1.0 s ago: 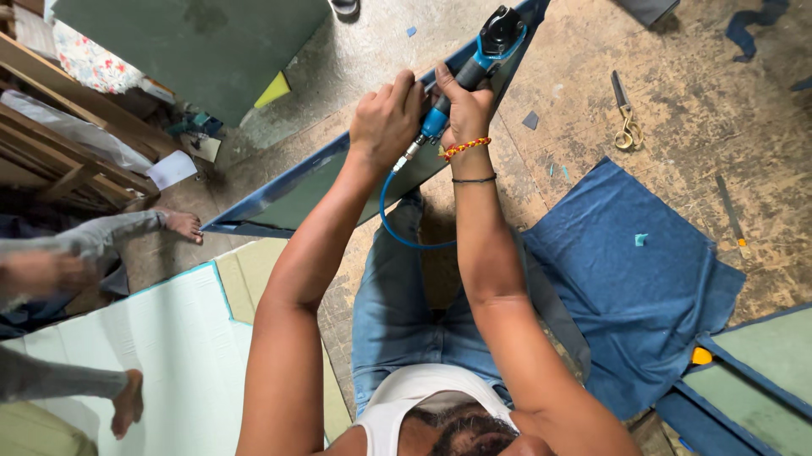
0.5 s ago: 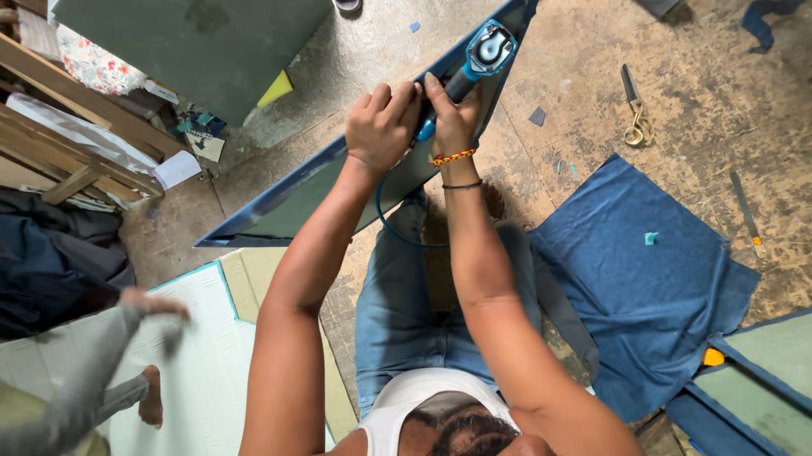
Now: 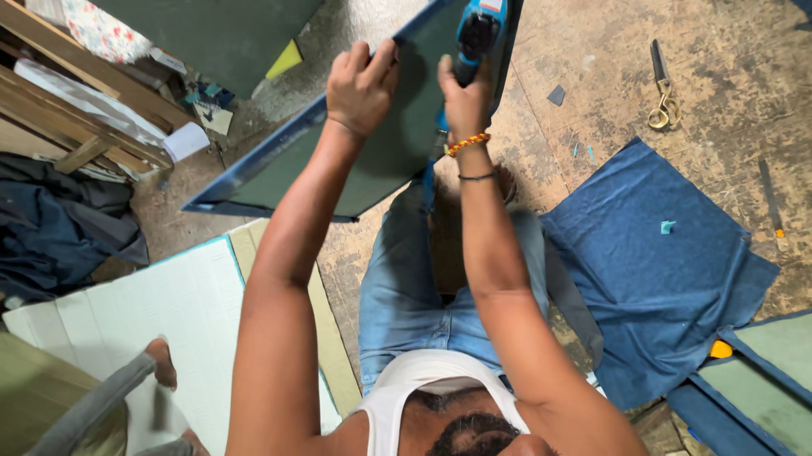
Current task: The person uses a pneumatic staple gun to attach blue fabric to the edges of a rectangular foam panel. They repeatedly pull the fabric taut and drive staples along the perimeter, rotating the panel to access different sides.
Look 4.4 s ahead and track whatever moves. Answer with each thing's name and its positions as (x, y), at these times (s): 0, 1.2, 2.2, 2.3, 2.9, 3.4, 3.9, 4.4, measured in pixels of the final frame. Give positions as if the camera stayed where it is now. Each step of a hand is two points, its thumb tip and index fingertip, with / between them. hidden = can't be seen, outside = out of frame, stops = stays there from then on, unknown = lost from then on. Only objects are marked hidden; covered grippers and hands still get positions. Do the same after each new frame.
green panel with blue fabric edging: (374, 139) (383, 131) (376, 95) (375, 92) (347, 89) (345, 119) (373, 133) (397, 144)
blue pneumatic staple gun: (476, 48) (512, 106) (530, 75) (536, 58) (562, 1) (531, 60) (581, 70) (639, 91)
left hand: (396, 67)/(395, 59) (398, 59)/(395, 35) unknown
right hand: (440, 61)/(461, 43) (485, 116)/(495, 115) (501, 87)/(510, 92) (501, 70)/(513, 78) (513, 18)/(537, 10) (483, 89)/(515, 73) (530, 92)/(553, 98) (590, 106)/(605, 105)

